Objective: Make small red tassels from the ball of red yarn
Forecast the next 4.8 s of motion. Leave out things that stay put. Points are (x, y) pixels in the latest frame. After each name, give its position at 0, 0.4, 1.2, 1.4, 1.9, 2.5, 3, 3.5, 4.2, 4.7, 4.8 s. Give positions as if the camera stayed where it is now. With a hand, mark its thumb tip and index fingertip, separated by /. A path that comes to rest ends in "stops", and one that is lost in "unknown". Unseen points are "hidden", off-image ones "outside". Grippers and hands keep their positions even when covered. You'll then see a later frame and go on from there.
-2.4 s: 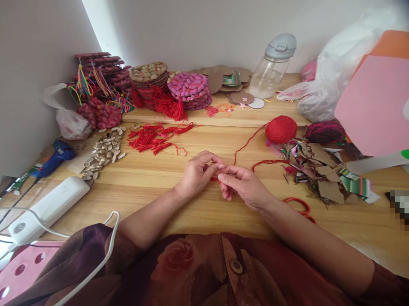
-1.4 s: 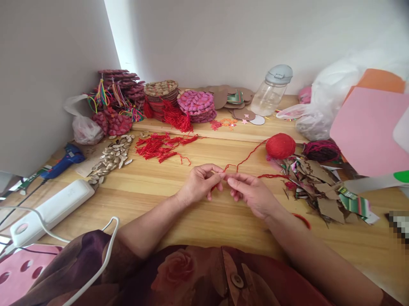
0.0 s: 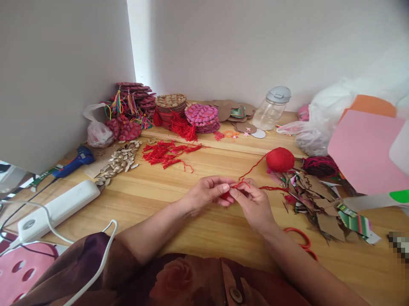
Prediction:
small red tassel: (228, 194) (225, 198) (228, 193) (230, 192) (231, 188) (224, 200) (228, 185) (228, 162) (198, 151) stops
trailing strand of the red yarn ball: (249, 172) (248, 171) (246, 172) (246, 173) (251, 173) (245, 174) (245, 176) (244, 179) (245, 179) (242, 178) (241, 180)
left hand: (230, 184)/(233, 182) (231, 190)/(230, 197) (230, 190)/(228, 199) (233, 192)/(230, 194) (225, 186)/(223, 196) (232, 195)/(233, 182) (223, 184)/(229, 184) (220, 166)/(232, 164) (219, 190)/(220, 190) (219, 187)/(219, 188) (218, 185)/(216, 189)
right hand: (231, 188)/(231, 193) (233, 189)/(233, 189) (234, 188)/(235, 187) (235, 188)/(236, 186) (239, 184)/(240, 183) (231, 190)/(230, 189) (242, 181)/(243, 180) (248, 175)/(244, 175) (274, 169)/(270, 173) (234, 191)/(230, 189) (232, 189)/(231, 190)

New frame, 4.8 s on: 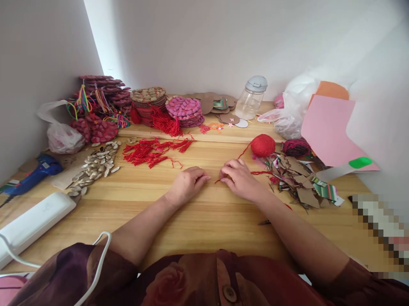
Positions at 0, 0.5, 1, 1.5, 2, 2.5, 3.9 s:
trailing strand of the red yarn ball: (229, 170) (288, 109) (228, 199) (218, 193) (214, 193) (215, 190) (216, 187)
left hand: (208, 178)/(206, 182) (205, 177)/(208, 176) (217, 190)/(219, 193) (215, 188)/(218, 188) (216, 189)/(215, 195) (216, 190)/(212, 195) (217, 189)/(215, 195)
right hand: (222, 179)/(220, 180) (317, 70)/(313, 79) (235, 201)/(234, 205) (226, 191)/(225, 194) (220, 190)/(219, 193) stops

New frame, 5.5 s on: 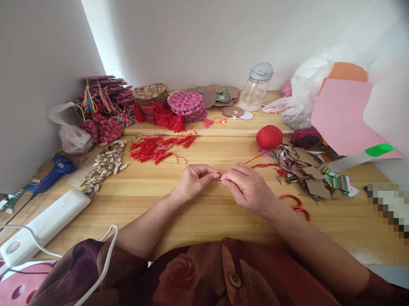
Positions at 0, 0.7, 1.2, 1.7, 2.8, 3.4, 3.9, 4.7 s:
red-handled scissors: (294, 207) (294, 207) (294, 207) (294, 207) (294, 207) (294, 207) (294, 207) (284, 211)
small bundle of red yarn loops: (218, 177) (218, 184) (206, 161) (223, 181) (224, 182) (207, 165) (224, 182) (213, 183)
trailing strand of the red yarn ball: (252, 159) (255, 158) (243, 155) (256, 154) (255, 155) (248, 160) (256, 155) (237, 165)
left hand: (220, 175)/(220, 175) (222, 178)/(222, 180) (206, 159)/(208, 159) (223, 182)/(223, 183) (224, 184)/(224, 184) (208, 161)/(208, 163) (224, 185)/(224, 185) (220, 182)/(219, 179)
right hand: (225, 181)/(224, 186) (228, 172)/(225, 176) (219, 185)/(219, 191) (231, 176)/(225, 180) (230, 176)/(226, 181) (220, 188)/(220, 194) (229, 177)/(226, 182) (293, 209)/(291, 208)

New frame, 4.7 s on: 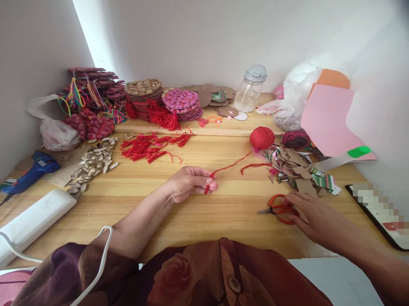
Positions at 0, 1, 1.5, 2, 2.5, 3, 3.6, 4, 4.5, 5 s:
red-handled scissors: (277, 209) (241, 202) (237, 197) (235, 197) (235, 195) (249, 204) (247, 210) stops
small bundle of red yarn loops: (210, 182) (212, 184) (213, 186) (213, 186) (210, 186) (207, 178) (211, 189) (215, 189) (218, 187) (220, 182)
trailing strand of the red yarn ball: (233, 164) (235, 164) (235, 165) (235, 165) (236, 166) (253, 160) stops
left hand: (216, 181)/(215, 178) (217, 185)/(216, 180) (218, 187)/(218, 182) (217, 188)/(217, 183) (216, 187)/(220, 178) (208, 173)/(212, 161) (219, 185)/(223, 163) (221, 187)/(225, 169) (223, 186)/(227, 177) (225, 184)/(223, 186)
right hand: (286, 207)/(284, 206) (234, 215)/(246, 214) (228, 206)/(240, 207) (224, 208)/(237, 205) (224, 202)/(237, 202) (252, 208)/(256, 207) (219, 187)/(213, 177) (221, 184)/(215, 185) (224, 180)/(223, 182) (230, 167)/(230, 172)

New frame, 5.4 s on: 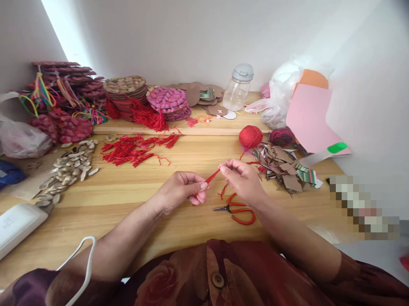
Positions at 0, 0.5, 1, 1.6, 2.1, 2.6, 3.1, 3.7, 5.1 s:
small bundle of red yarn loops: (208, 180) (199, 169) (197, 167) (195, 164) (192, 168) (193, 170) (202, 179) (221, 190) (219, 191)
loose length of red yarn: (253, 162) (253, 162) (253, 162) (253, 162) (240, 164) (247, 166) (245, 174) (239, 185) (236, 185)
trailing strand of the red yarn ball: (224, 189) (233, 172) (234, 172) (230, 146) (222, 152) stops
left hand: (211, 184)/(208, 189) (202, 172)/(201, 174) (200, 169)/(199, 172) (197, 166)/(196, 169) (197, 166)/(197, 170) (198, 167)/(198, 171) (206, 176)/(205, 178) (226, 180)/(226, 182) (229, 185)/(227, 184)
right hand: (220, 167)/(220, 170) (253, 164)/(252, 166) (243, 161)/(242, 163) (240, 141)/(237, 137) (249, 162)/(248, 163) (253, 167)/(255, 166) (249, 181)/(251, 176) (241, 188)/(241, 189) (231, 186)/(236, 191)

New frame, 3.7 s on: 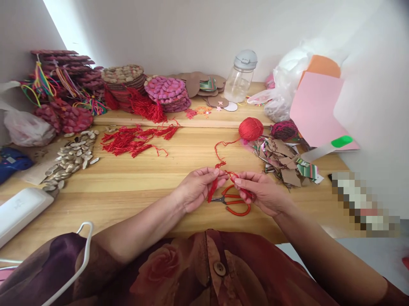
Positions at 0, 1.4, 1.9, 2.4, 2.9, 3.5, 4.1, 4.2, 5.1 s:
small bundle of red yarn loops: (215, 181) (213, 182) (208, 178) (188, 164) (185, 165) (159, 161) (200, 162) (202, 160) (206, 167)
loose length of red yarn: (233, 177) (229, 177) (231, 168) (244, 156) (248, 163) stops
left hand: (220, 171)/(220, 173) (223, 176)/(221, 175) (214, 170)/(214, 170) (194, 156)/(195, 155) (192, 155)/(194, 155) (166, 146)/(168, 146) (204, 165)/(201, 167) (207, 164)/(203, 167) (206, 172)/(206, 170)
right hand: (235, 180)/(235, 181) (225, 178)/(230, 183) (233, 168)/(237, 173) (247, 161)/(249, 162) (197, 183)/(196, 174) (179, 206)/(174, 205) (205, 165)/(200, 164) (208, 163)/(205, 162) (200, 169)/(200, 174)

